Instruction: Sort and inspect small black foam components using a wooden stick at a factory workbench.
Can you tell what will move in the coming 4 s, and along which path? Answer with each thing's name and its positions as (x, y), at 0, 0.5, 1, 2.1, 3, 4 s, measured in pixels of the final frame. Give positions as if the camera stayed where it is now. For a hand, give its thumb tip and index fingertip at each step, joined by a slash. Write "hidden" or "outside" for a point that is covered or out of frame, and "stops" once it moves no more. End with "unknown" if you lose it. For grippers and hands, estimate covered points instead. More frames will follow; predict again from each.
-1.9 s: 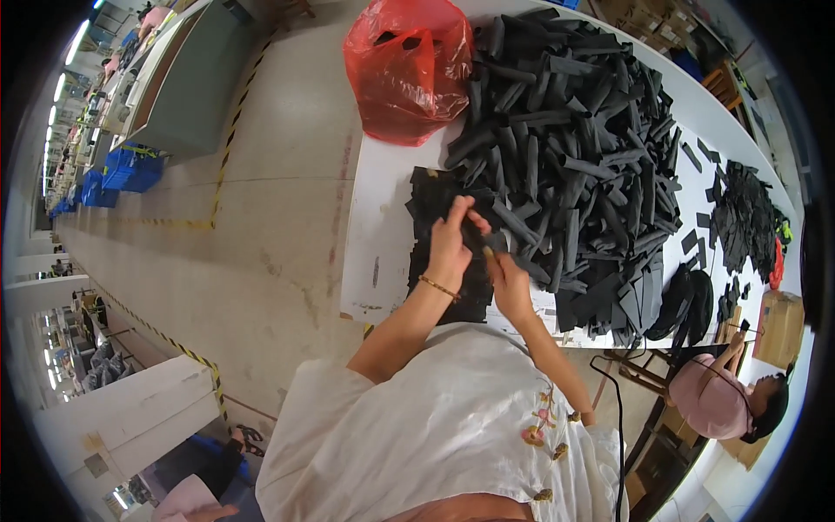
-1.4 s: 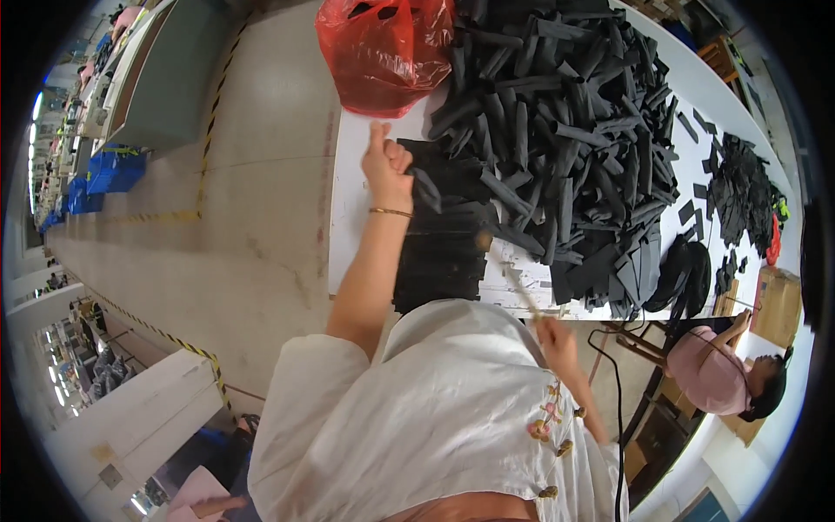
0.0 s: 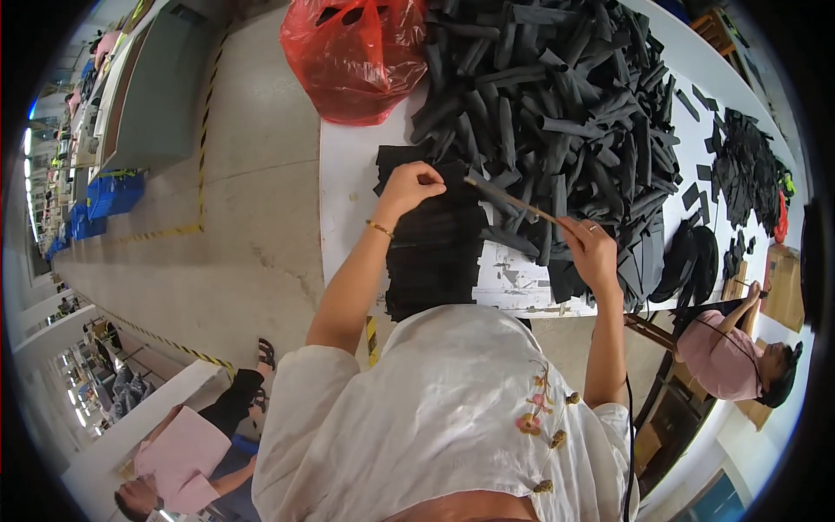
flat wooden stick: (519, 205) (468, 198) (455, 231) (662, 107) (493, 199) (450, 190)
black foam sleeve: (433, 174) (477, 205) (419, 207) (566, 152) hidden hidden
black foam sleeve: hidden hidden hidden hidden (427, 163) (454, 206)
left hand: (441, 188)/(437, 183) (486, 212)/(489, 192) (413, 167)/(425, 171) (512, 264)/(504, 280) (437, 170)/(437, 168) (434, 181)/(445, 176)
right hand: (567, 232)/(565, 217) (510, 231)/(507, 213) (483, 261)/(485, 263) (612, 131)/(599, 139) (540, 238)/(539, 227) (482, 240)/(482, 224)

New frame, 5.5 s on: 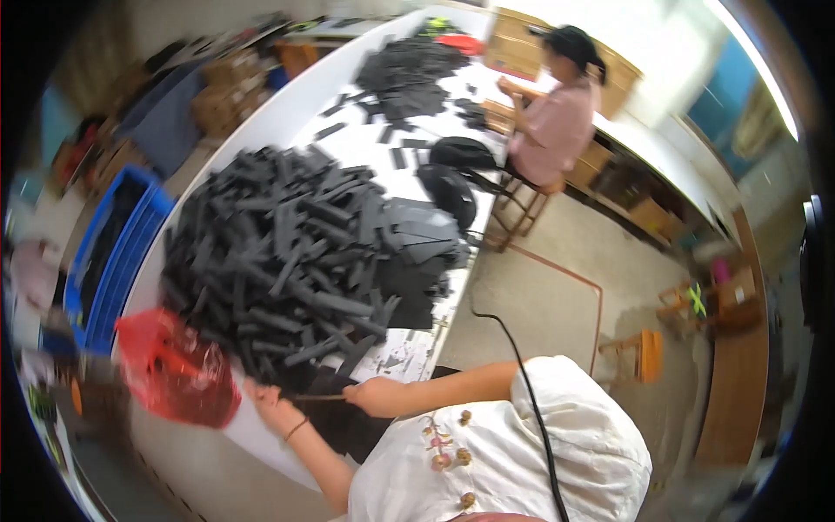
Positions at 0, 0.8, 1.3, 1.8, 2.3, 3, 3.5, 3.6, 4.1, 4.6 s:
flat wooden stick: (317, 397) (283, 362) (273, 361) (255, 211) (262, 322) (307, 287) (320, 346) (320, 352) (300, 386) (331, 390)
black foam sleeve: (280, 393) (279, 373) (322, 378) (272, 280) (302, 357) (338, 260) hidden hidden hidden hidden
black foam sleeve: hidden hidden hidden hidden hidden hidden (287, 383) (291, 377) (298, 387) (302, 392)
left hand: (252, 384)/(250, 379) (261, 376)/(270, 376) (324, 368)/(325, 359) (318, 392)/(334, 390) (283, 347)/(289, 348) (303, 376)/(295, 375) (291, 384)/(288, 384) (292, 381)/(290, 381) (274, 400)/(264, 387) (274, 383)/(281, 377)
right hand: (359, 404)/(357, 398) (325, 375)/(314, 366) (309, 361)/(299, 356) (280, 256)/(278, 249) (299, 349)/(300, 339) (338, 291)/(338, 288) (353, 320)/(345, 321) (355, 327)/(347, 330) (339, 387)/(346, 388) (358, 389)/(364, 390)

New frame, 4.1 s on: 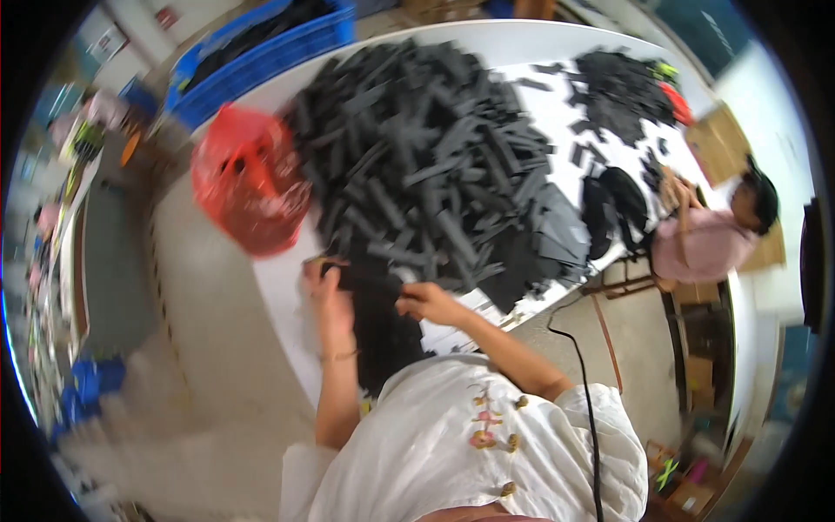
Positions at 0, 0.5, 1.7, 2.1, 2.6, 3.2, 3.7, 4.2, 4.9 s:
flat wooden stick: (365, 278) (388, 300) (437, 348) (449, 311) (425, 243) (410, 205) (385, 225) (414, 243) (374, 277)
black foam sleeve: (365, 278) (363, 284) (381, 295) (405, 250) (401, 253) (394, 258) (405, 283) hidden hidden
black foam sleeve: hidden hidden hidden hidden hidden hidden hidden (356, 264) (385, 279)
left hand: (336, 275)/(333, 256) (344, 258)/(355, 257) (308, 247)/(325, 248) (382, 239)/(416, 244) (383, 233)/(398, 236) (411, 274)/(411, 269) (371, 260)/(382, 265) (361, 263)/(358, 260) (396, 281)/(394, 266)
right hand: (400, 304)/(405, 309) (413, 317)/(416, 321) (479, 375)/(483, 374) (482, 344)/(485, 346) (435, 297)/(442, 281) (422, 260)/(425, 262) (418, 269)/(422, 269) (458, 247)/(455, 240) (421, 291)/(408, 278)

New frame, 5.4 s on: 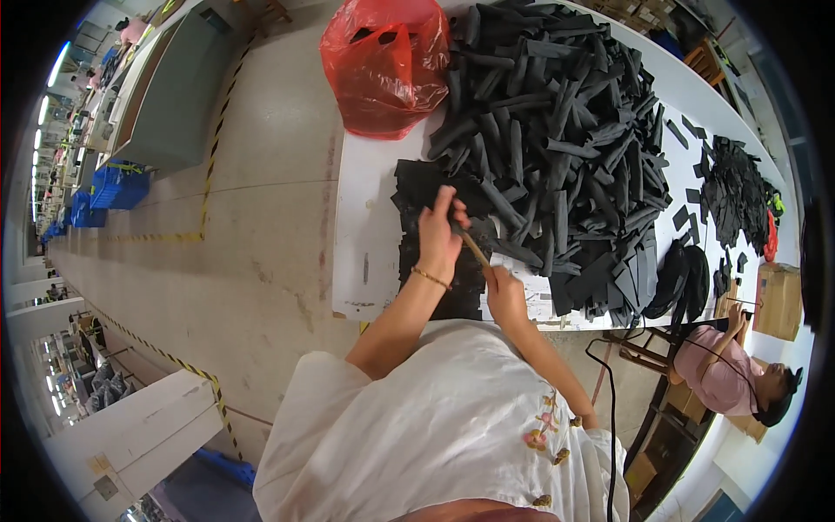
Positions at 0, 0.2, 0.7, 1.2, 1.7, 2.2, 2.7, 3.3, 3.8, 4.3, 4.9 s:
flat wooden stick: (471, 244) (494, 269) (484, 237) (468, 191) (467, 250) (499, 237) (556, 155) (553, 157) (566, 147) (673, 146) (540, 230)
black foam sleeve: (454, 219) (365, 142) (425, 169) (470, 197) (445, 204) (456, 205) (520, 237) (504, 227) (524, 211) (609, 157) hidden
left hand: (448, 187)/(451, 199) (382, 140)/(389, 144) (433, 160)/(441, 159) (475, 194)/(481, 197) (444, 172)/(449, 182) (434, 161)/(448, 171) (512, 233)/(509, 254) (499, 177)/(507, 182) (516, 218)/(511, 234) (491, 224)/(487, 227) (479, 197)/(472, 184)
right hand: (488, 273)/(492, 275) (514, 311)/(516, 313) (511, 281)/(516, 283) (483, 240)/(486, 240) (484, 287)/(489, 292) (500, 290)/(519, 275) (530, 204)/(535, 219) (531, 207)/(528, 222) (548, 194)/(545, 200) (641, 152)/(637, 156) (559, 267)/(559, 264)

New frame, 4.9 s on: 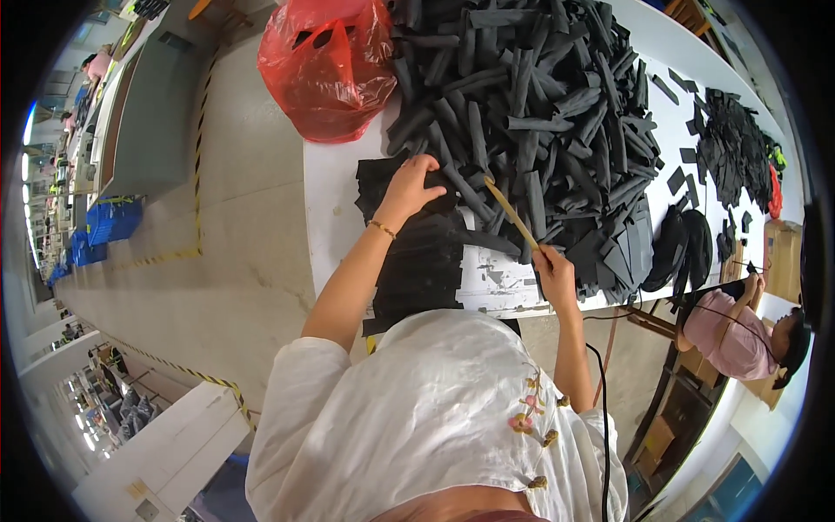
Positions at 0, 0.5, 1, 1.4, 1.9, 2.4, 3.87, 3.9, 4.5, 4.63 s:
flat wooden stick: (513, 215) (492, 227) (466, 213) (426, 202) (470, 259) (482, 200) (670, 103) (652, 103) (489, 215) (471, 213)
black foam sleeve: (428, 181) (426, 185) (463, 202) (436, 205) (424, 211) (444, 224) (606, 107) (578, 102) stops
left hand: (443, 189)/(434, 176) (433, 186)/(433, 183) (463, 217)/(460, 213) (434, 200)/(443, 198) (385, 171)/(396, 178) (397, 183)/(407, 190) (451, 228)/(448, 230) (449, 210)/(445, 208) (424, 198)/(423, 192) (439, 206)/(438, 199)
right hand: (536, 254)/(538, 250) (528, 260)/(529, 253) (496, 241)/(498, 231) (457, 239)/(462, 238) (492, 302)/(501, 302) (459, 253)/(465, 237) (611, 129)/(610, 137) (615, 127)/(617, 135) (536, 242)/(532, 232) (515, 237)/(511, 225)

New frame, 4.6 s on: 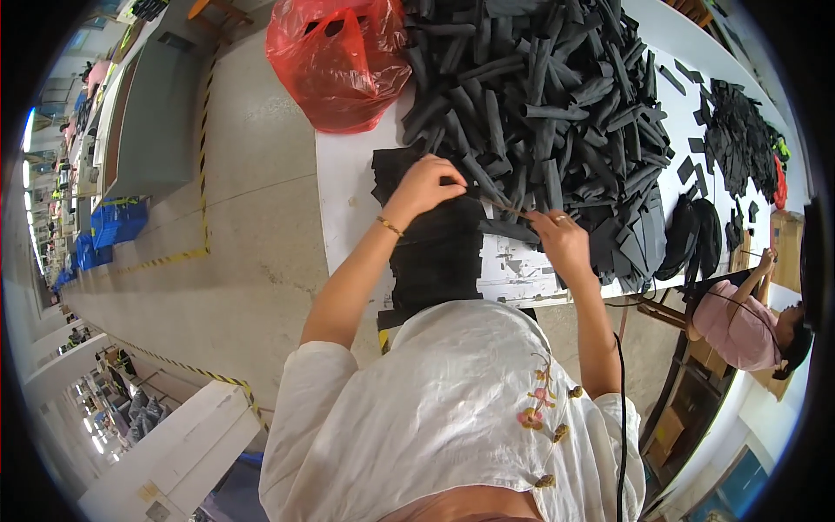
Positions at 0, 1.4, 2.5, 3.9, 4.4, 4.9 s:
flat wooden stick: (493, 201) (504, 227) (582, 107) (459, 200) (454, 219) (479, 240)
black foam sleeve: (446, 183) (449, 207) (596, 124) (587, 114) stops
black foam sleeve: hidden hidden (431, 174) (469, 206) (446, 207) (428, 189)
left hand: (461, 193)/(460, 187) (405, 157)/(414, 160) (459, 190)/(456, 183) (489, 220)/(492, 199) (425, 177)/(433, 182) (402, 156)/(408, 168)
right hand: (537, 224)/(533, 212) (496, 281)/(513, 255) (587, 157)/(585, 147) (501, 237)/(498, 225) (476, 247)/(479, 248) (507, 283)/(514, 281)

